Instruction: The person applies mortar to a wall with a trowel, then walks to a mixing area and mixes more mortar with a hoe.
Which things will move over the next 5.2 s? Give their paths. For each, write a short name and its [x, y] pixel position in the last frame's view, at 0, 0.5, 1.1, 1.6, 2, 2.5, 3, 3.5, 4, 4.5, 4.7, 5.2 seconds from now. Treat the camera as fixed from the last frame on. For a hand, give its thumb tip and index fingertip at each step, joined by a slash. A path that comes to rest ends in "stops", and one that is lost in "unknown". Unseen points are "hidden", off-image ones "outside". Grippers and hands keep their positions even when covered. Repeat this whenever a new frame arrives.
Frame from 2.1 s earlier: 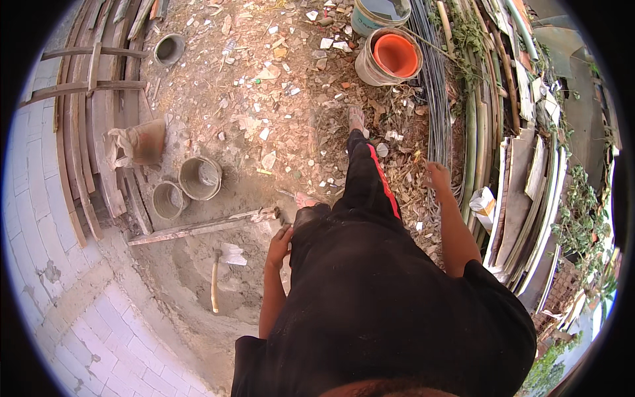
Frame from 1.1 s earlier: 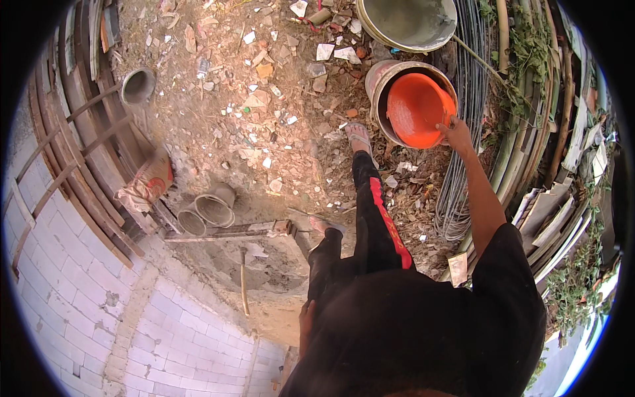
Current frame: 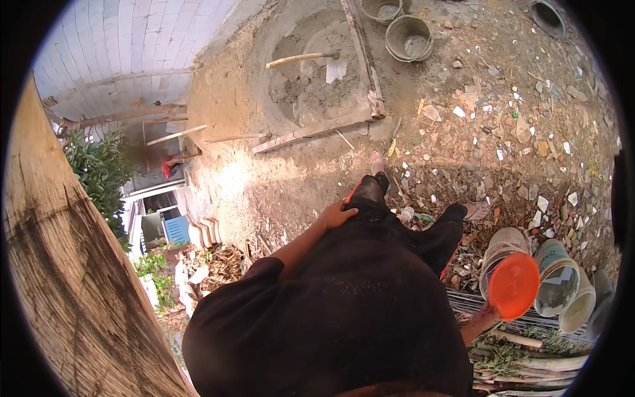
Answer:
orange plastic bucket: [513, 286] [447, 123] outside [327, 21] [436, 85] [462, 261] [493, 294] hidden hidden hidden hidden hidden
hoe with pale wooden handle: [310, 57] [310, 57] [310, 57] [310, 57] [310, 57] [310, 57] [310, 57] [310, 57] [310, 57] [332, 83] [343, 80] [285, 71]
left hand: [357, 210]/[347, 205] [321, 201]/[328, 207] [357, 212]/[365, 212] [373, 188]/[378, 190] [330, 198]/[337, 201] [316, 159]/[323, 161] [366, 184]/[367, 180] [339, 176]/[352, 184] [284, 69]/[282, 67] [316, 107]/[317, 110] [323, 106]/[325, 111] [297, 89]/[301, 93]
right hand: [499, 306]/[500, 301] [478, 149]/[482, 141] [233, 3]/outside [174, 14]/[178, 8] [455, 95]/[463, 93] [474, 282]/[475, 282] [498, 282]/[493, 282] [460, 120]/[462, 119] [427, 125]/[433, 125] [343, 50]/[352, 55] [330, 72]/[339, 77] [262, 84]/[265, 82]

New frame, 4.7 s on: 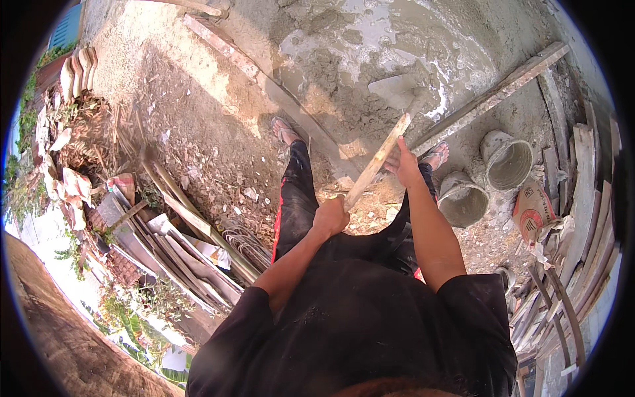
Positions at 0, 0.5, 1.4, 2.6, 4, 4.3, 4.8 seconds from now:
hoe with pale wooden handle: [391, 140] [351, 16] [339, 70] [309, 11] [396, 97] [377, 50] [387, 154]
left hand: [344, 215]/[340, 206] [347, 129]/[343, 126] [355, 151]/[352, 155] [333, 90]/[333, 93] [363, 222]/[360, 210] [367, 155]/[361, 153] [313, 264]/[307, 256]
right hand: [399, 139]/[395, 147] [310, 11]/[318, 12] [327, 66]/[332, 71] [269, 2]/[277, 5] [374, 95]/[373, 104] [362, 48]/[365, 57] [355, 157]/[360, 159]

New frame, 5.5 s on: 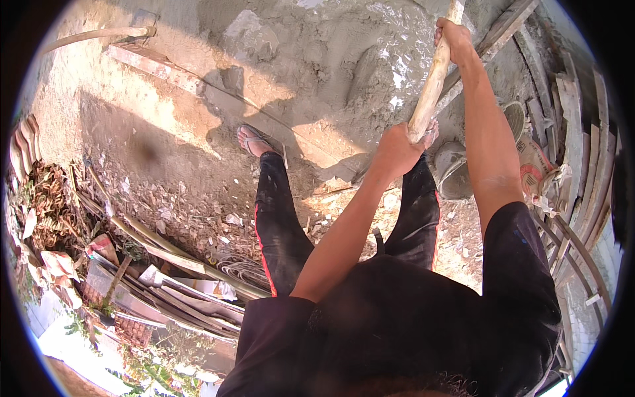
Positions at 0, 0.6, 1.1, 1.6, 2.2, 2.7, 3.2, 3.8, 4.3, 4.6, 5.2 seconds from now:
hoe with pale wooden handle: [446, 45] [366, 162] [344, 100] [340, 39] [347, 136] [360, 166] [336, 136] [437, 83] [371, 167] [360, 179] [355, 123]
left hand: [418, 149]/[405, 138] [308, 282]/[300, 269] [353, 221]/[345, 222] [358, 143]/[351, 142] [368, 244]/[359, 244] [261, 248]/[255, 242] [326, 256]/[319, 256] [409, 191]/[398, 182] [324, 278]/[310, 263] [262, 274]/[256, 265] [339, 235]/[329, 237]
right hand: [430, 27]/[431, 33] [352, 161]/[354, 161] [334, 96]/[337, 103] [323, 21]/[328, 27] [337, 119]/[343, 123] [330, 173]/[330, 177] [327, 136]/[330, 140] [424, 63]/[426, 67] [369, 142]/[369, 145] [340, 183]/[340, 186] [345, 114]/[348, 117]

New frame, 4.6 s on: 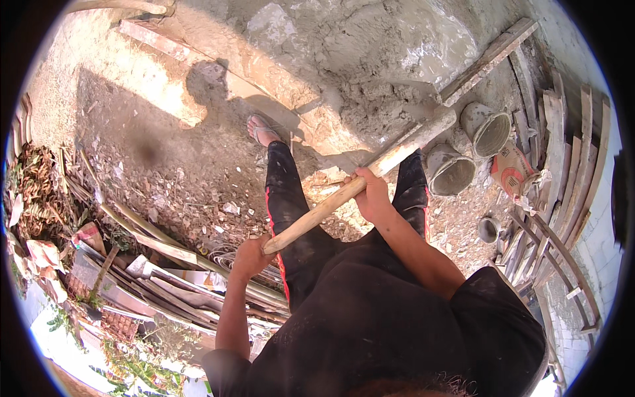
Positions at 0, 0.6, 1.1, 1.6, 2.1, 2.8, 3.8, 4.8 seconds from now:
hoe with pale wooden handle: [377, 169] [372, 120] [443, 40] [395, 104] [383, 15] [456, 81] [438, 117] [398, 124]
left hand: [278, 255]/[272, 246] [356, 217]/[345, 220] [426, 135]/[416, 131] [388, 219]/[377, 218] [368, 99]/[362, 97] [403, 175]/[396, 162] [389, 221]/[382, 211] [383, 224]/[379, 224]
right hand: [360, 170]/[359, 174] [361, 111]/[363, 114] [430, 19]/[430, 24] [383, 111]/[383, 115] [379, 5]/[379, 11] [444, 77]/[443, 80] [424, 120]/[425, 124] [386, 109]/[390, 112]

